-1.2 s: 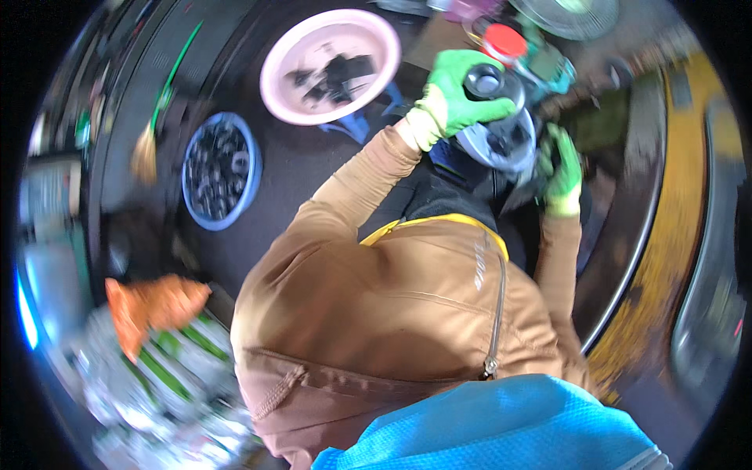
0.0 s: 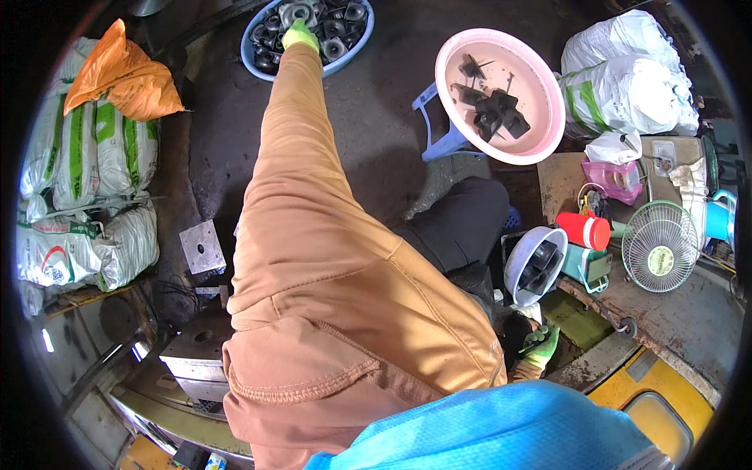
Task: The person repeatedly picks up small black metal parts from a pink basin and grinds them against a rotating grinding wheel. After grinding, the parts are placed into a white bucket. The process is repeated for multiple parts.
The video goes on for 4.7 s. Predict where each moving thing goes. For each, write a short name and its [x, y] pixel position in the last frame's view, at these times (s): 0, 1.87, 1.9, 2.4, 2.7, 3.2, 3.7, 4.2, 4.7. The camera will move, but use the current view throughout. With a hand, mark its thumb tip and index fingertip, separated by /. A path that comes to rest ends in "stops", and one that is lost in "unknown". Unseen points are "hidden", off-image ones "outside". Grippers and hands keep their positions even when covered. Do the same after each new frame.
black plastic horn-shaped part: [532, 277] [565, 269] [571, 275] [571, 313] [585, 318] [579, 327] [567, 328] [572, 319] [571, 327]
trimming knife with black and green handle: [531, 345] [542, 333] [542, 333] [548, 330] hidden hidden hidden hidden hidden
left hand: [313, 36]/[305, 27] [560, 255]/[562, 249] [568, 258]/[570, 250] [568, 300]/[591, 306] [576, 323]/[591, 306] [572, 334]/[583, 323] [555, 338]/[570, 332] [562, 319]/[591, 307] [560, 337]/[578, 329]
right hand: [559, 327]/[551, 322] [568, 327]/[567, 319] [569, 326]/[568, 318] [571, 319]/[573, 306] [552, 297]/[558, 287] [558, 305]/[572, 300] [541, 317]/[559, 302] [556, 303]/[574, 300] [556, 314]/[573, 310]

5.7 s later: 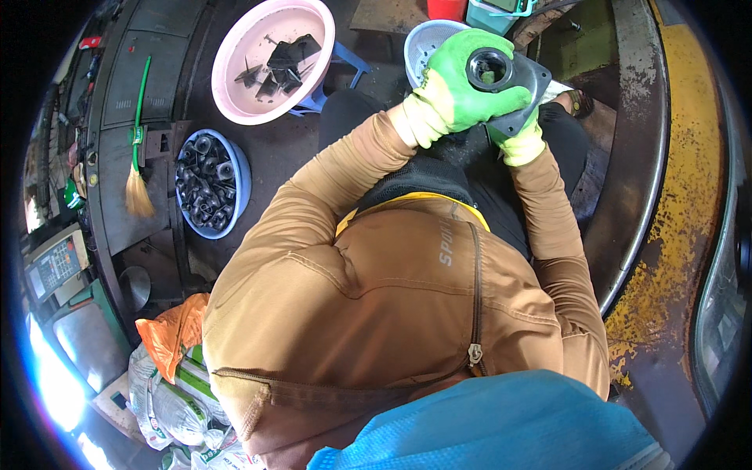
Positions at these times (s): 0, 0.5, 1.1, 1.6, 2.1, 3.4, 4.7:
black plastic horn-shaped part: [498, 78] [488, 107] [497, 65] [493, 83] [480, 125] [477, 64] [443, 44]
trimming knife with black and green handle: hidden hidden hidden hidden hidden [526, 69] [524, 101]
left hand: [518, 100]/[511, 58] [487, 144]/[518, 113] [517, 89]/[505, 46] [509, 113]/[512, 68] [476, 156]/[510, 124] [482, 96]/[484, 58] [457, 65]/[445, 22]
right hand: [470, 86]/[477, 63] [461, 123]/[462, 80] [494, 84]/[507, 53] [473, 103]/[491, 62] [480, 113]/[460, 83] [510, 56]/[504, 48] [517, 52]/[520, 45]

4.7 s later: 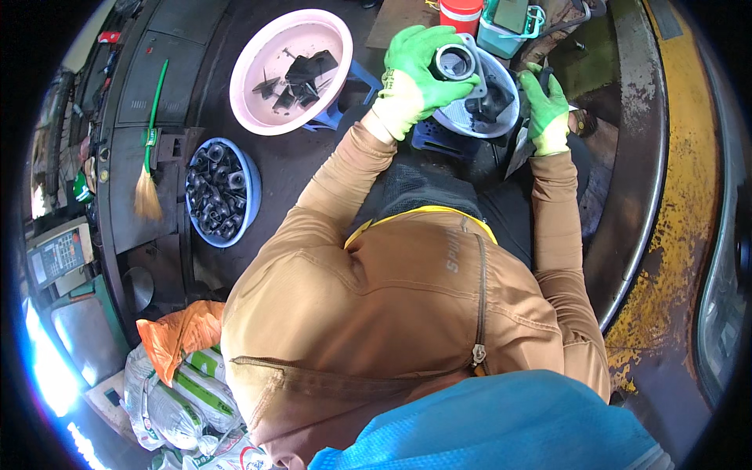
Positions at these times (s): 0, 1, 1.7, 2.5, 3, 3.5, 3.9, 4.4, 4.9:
black plastic horn-shaped part: [457, 65] [383, 47] [423, 104] [383, 103] [288, 196] [214, 204] hidden hidden hidden
trimming knife with black and green handle: [531, 120] [507, 138] [482, 142] [444, 150] [500, 129] [526, 117] [520, 121] [519, 121] [530, 128]
left hand: [470, 85]/[460, 44] [402, 67]/[382, 28] [443, 120]/[430, 77] [375, 114]/[412, 83] [274, 204]/[284, 194] [223, 196]/[220, 196] [249, 189]/[249, 188] [327, 173]/[332, 169] [342, 102]/[334, 95]
right hand: [524, 73]/[527, 66] [505, 78]/[496, 81] [433, 111]/[440, 81] [443, 126]/[425, 148] [493, 84]/[484, 93] [524, 69]/[514, 76] [519, 76]/[508, 84] [516, 68]/[502, 73] [545, 68]/[525, 67]

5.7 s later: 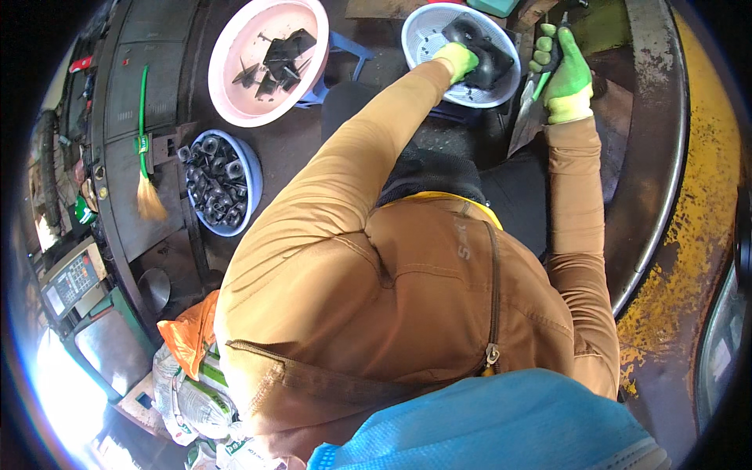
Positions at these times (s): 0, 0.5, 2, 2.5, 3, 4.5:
black plastic horn-shaped part: [484, 66] [486, 41] [472, 114] [498, 60] [489, 73] [491, 70]
trimming knife with black and green handle: [538, 89] [519, 92] hidden hidden hidden hidden
left hand: [474, 72]/[466, 60] [478, 73]/[450, 8] [464, 150]/[498, 119] [520, 84]/[505, 36] [506, 97]/[511, 57] [513, 97]/[518, 54]
right hand: [562, 31]/[543, 29] [518, 32]/[505, 17] [480, 110]/[454, 81] [474, 56]/[486, 32] [475, 103]/[478, 59] [472, 90]/[475, 52]

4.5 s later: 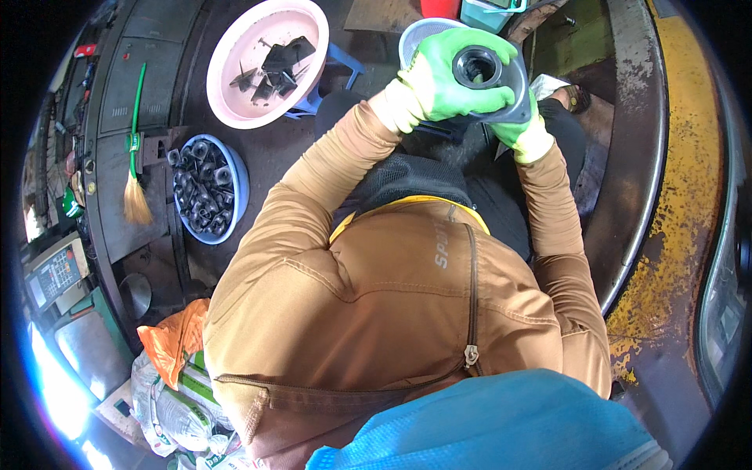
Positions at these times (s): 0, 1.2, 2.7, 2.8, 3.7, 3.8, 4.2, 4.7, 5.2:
black plastic horn-shaped part: [484, 75] [496, 79] [478, 144] [475, 148] [482, 22] [487, 21] [515, 28] [457, 65] [426, 97]
left hand: [503, 99]/[509, 61] [514, 97]/[510, 56] [466, 181]/[505, 157] [466, 173]/[507, 147] [493, 57]/[491, 26] [495, 57]/[496, 29] [538, 57]/[546, 25] [485, 73]/[486, 65] [438, 96]/[444, 64]
right hand: [464, 96]/[469, 61] [476, 86]/[474, 51] [465, 146]/[451, 115] [468, 130]/[452, 111] unknown

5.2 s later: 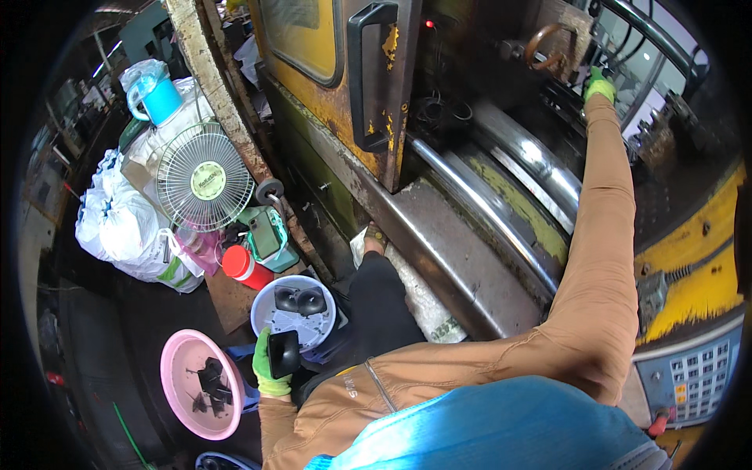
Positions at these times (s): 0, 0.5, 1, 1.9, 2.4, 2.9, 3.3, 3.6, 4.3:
black plastic horn-shaped part: [283, 354] [288, 345] [307, 324] [210, 363] [216, 371] [295, 354] stops
black plastic horn-shaped part: hidden hidden [580, 47] [232, 381] [226, 396] [221, 407] stops
trimming knife with black and green handle: hidden hidden hidden hidden hidden [432, 196] [434, 121] [484, 169] [578, 231]
yellow sliding machine door with window: [320, 53] [320, 53] [320, 53] [240, 130] [279, 78] [155, 194] [273, 133] [271, 208] [271, 208]
left hand: [290, 345]/[272, 329] [293, 335]/[277, 326] [312, 314]/[311, 300] [222, 371]/[228, 366] [206, 373]/[205, 364] [277, 341]/[284, 339] [276, 345]/[284, 342] [278, 347]/[285, 345] [279, 349]/[284, 349]
right hand: [591, 68]/[595, 71] [598, 63]/[605, 68] [602, 61]/[595, 64] [320, 107]/[314, 107] [346, 63]/[348, 64] [428, 161]/[441, 138] [431, 91]/[420, 84] [490, 128]/[466, 117] [632, 207]/[611, 175]

